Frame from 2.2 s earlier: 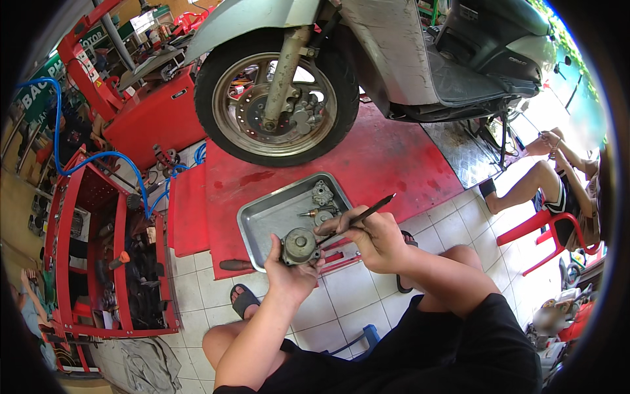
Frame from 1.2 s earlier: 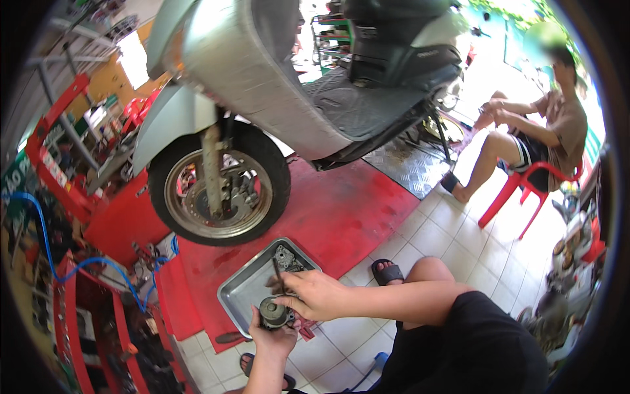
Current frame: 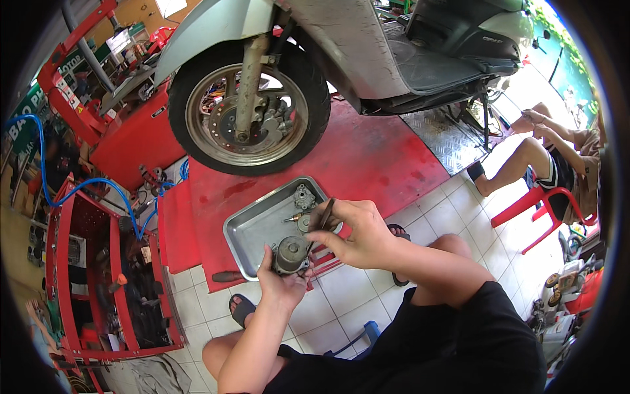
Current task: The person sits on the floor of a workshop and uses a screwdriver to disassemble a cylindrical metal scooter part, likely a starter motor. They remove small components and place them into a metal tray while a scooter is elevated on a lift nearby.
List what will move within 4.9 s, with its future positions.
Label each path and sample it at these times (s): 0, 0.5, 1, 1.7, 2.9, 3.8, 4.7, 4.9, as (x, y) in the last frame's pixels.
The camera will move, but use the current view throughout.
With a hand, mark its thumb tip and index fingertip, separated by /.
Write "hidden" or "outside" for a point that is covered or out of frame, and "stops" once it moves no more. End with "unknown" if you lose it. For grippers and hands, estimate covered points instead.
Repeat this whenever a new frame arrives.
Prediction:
long black screwdriver shaft: (322, 223) (323, 220) (322, 223) (323, 225) (318, 240) stops
right hand: (313, 235)/(317, 223) (321, 230)/(311, 217) (323, 228)/(318, 217) (321, 238)/(313, 224) (318, 247)/(309, 242) (318, 246)/(312, 241) (318, 248)/(312, 245) (314, 248)/(308, 245)

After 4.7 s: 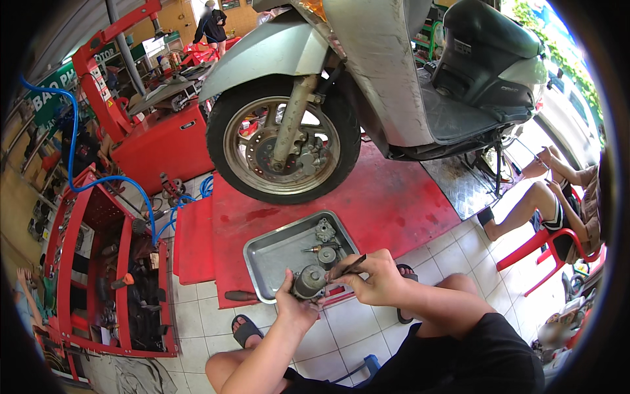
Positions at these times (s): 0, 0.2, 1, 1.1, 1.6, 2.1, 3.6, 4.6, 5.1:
grey metal starter motor: (309, 282) (305, 280) (312, 276) (310, 274) (315, 276) (303, 273) (233, 252) (283, 258) (321, 273)
long black screwdriver shaft: (345, 270) (346, 269) (354, 268) (353, 266) (351, 268) (346, 268) (293, 263) (345, 251) (345, 285)
left hand: (285, 269)/(313, 270) (282, 270)/(311, 270) (286, 267)/(311, 267) (285, 266)/(309, 265) (289, 266)/(311, 266) (276, 266)/(304, 264) (206, 255)/(237, 245) (252, 252)/(275, 243) (295, 261)/(320, 259)
right hand: (340, 276)/(337, 273) (337, 276)/(333, 273) (344, 273)/(342, 272) (345, 271)/(342, 270) (343, 274)/(337, 272) (340, 275)/(331, 270) (297, 272)/(296, 261) (332, 269)/(332, 261) (334, 293)/(324, 288)

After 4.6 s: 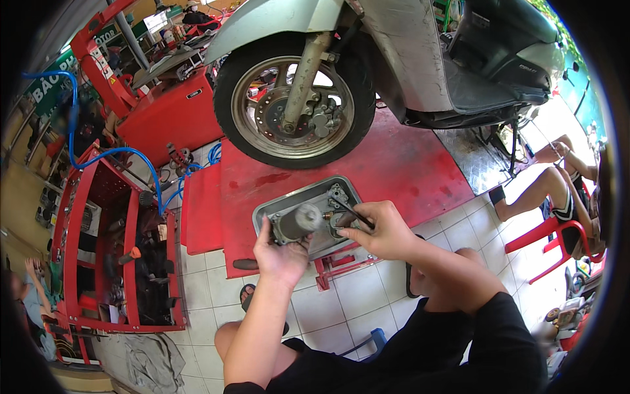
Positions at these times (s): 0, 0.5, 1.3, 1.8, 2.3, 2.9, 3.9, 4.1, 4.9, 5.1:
grey metal starter motor: (294, 224) (334, 240) (334, 240) (330, 241) (332, 239) (329, 242) (329, 242) (329, 246) (328, 245) (334, 243)
long black screwdriver shaft: (360, 218) (359, 253) (357, 257) (351, 258) (357, 260) (354, 262) (350, 263) (353, 264) (354, 256) (360, 258)
left hand: (263, 217)/(287, 208) (307, 227)/(333, 225) (306, 229)/(337, 228) (302, 230)/(331, 228) (302, 227)/(332, 226) (302, 229)/(329, 229) (299, 232)/(330, 230) (302, 234)/(332, 235) (303, 232)/(331, 229) (307, 233)/(335, 234)
right hand: (346, 235)/(346, 227) (347, 261)/(337, 256) (342, 268)/(339, 262) (333, 271)/(329, 262) (341, 270)/(335, 260) (337, 272)/(328, 262) (334, 272)/(323, 263) (336, 276)/(325, 266) (338, 269)/(333, 258) (338, 268)/(337, 258)

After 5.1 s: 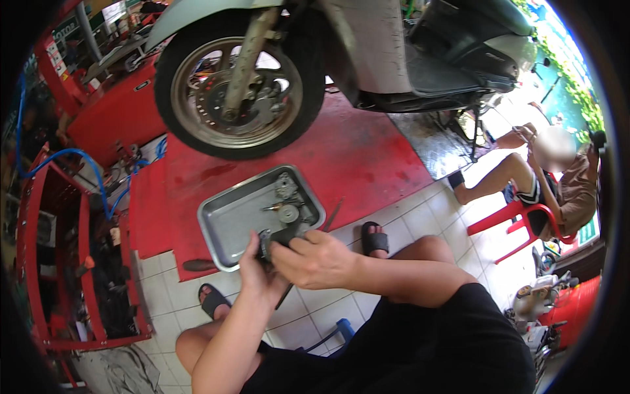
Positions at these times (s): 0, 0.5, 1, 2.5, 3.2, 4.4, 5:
grey metal starter motor: (281, 239) (269, 233) (268, 237) (281, 242) (280, 249) (283, 251) (288, 249)
long black screwdriver shaft: (310, 254) (340, 164) (330, 215) (331, 236) (310, 230) (317, 240) (327, 241)
left hand: (251, 230)/(282, 229) (244, 230)/(277, 218) (240, 234)/(272, 223) (252, 233)/(280, 224) (254, 238)/(281, 230) (256, 239)/(284, 234) (260, 240)/(288, 235)
right hand: (287, 267)/(284, 256) (335, 161)/(325, 155) (339, 208)/(336, 195) (320, 240)/(314, 241) (296, 246)/(293, 222) (302, 255)/(299, 240) (318, 250)/(305, 238)

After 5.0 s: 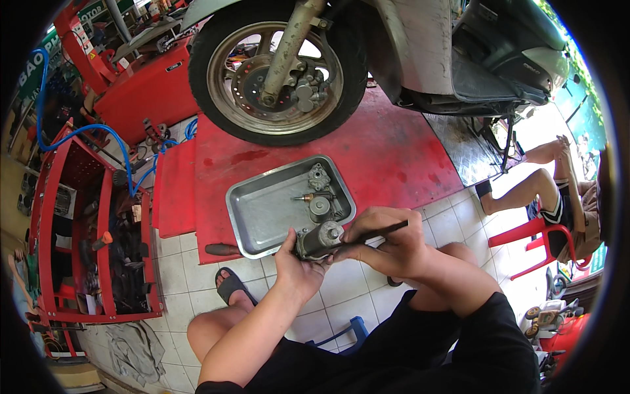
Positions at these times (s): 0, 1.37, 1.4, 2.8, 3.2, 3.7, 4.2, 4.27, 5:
grey metal starter motor: (318, 241) (298, 243) (300, 242) (308, 247) (305, 247) (303, 248) (300, 238) (298, 237) (259, 220)
long black screwdriver shaft: (364, 238) (343, 222) (345, 223) (349, 224) (348, 236) (339, 240) (340, 229) (337, 229) (406, 133)
left hand: (290, 229)/(319, 227) (284, 229)/(302, 226) (283, 228)/(302, 226) (291, 232)/(313, 225) (293, 230)/(316, 224) (291, 229)/(313, 222) (284, 227)/(303, 222) (283, 225)/(303, 219) (239, 210)/(264, 215)
right hand: (354, 246)/(344, 232) (334, 234)/(330, 219) (334, 236)/(330, 222) (341, 238)/(344, 230) (337, 253)/(327, 245) (332, 253)/(325, 248) (329, 248)/(322, 238) (326, 247)/(318, 237) (399, 148)/(401, 138)

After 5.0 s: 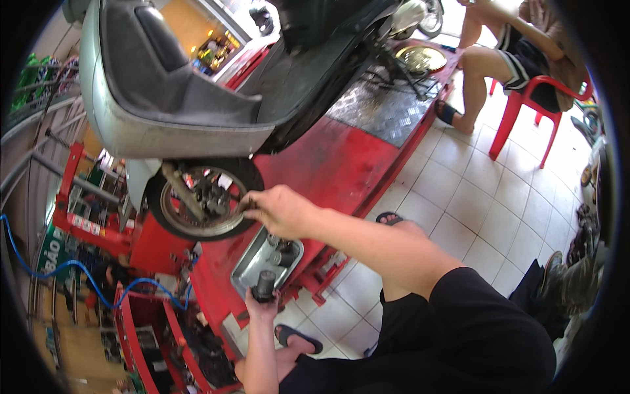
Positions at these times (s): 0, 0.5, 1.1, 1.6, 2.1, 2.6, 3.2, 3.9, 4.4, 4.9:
grey metal starter motor: (264, 287) (246, 290) (249, 275) stops
long black screwdriver shaft: (249, 205) (250, 224) (256, 236) (260, 241) (266, 240) (274, 233) (273, 237) (282, 235) (273, 240) (283, 245)
hollow cylindrical metal motor housing: (282, 258) (282, 258) (282, 258) (282, 258) (282, 258) (282, 258) (276, 261) (270, 264) (220, 302) (232, 299)
left hand: (246, 288)/(265, 282) (233, 289)/(247, 287) (237, 273)/(247, 272) (236, 275)/(248, 276) (237, 272)/(247, 280) (245, 274)/(242, 278) (280, 267)/(275, 254) (281, 267)/(279, 267) (239, 296)/(226, 290) (261, 288)/(250, 284)
right hand: (249, 219)/(250, 209) (265, 231)/(257, 223) (267, 241)/(261, 234) (269, 246)/(262, 240) (281, 247)/(270, 240) (290, 241)/(285, 232) (292, 244)/(291, 236) (297, 243)/(297, 236) (297, 247)/(296, 242) (289, 248)/(292, 240)

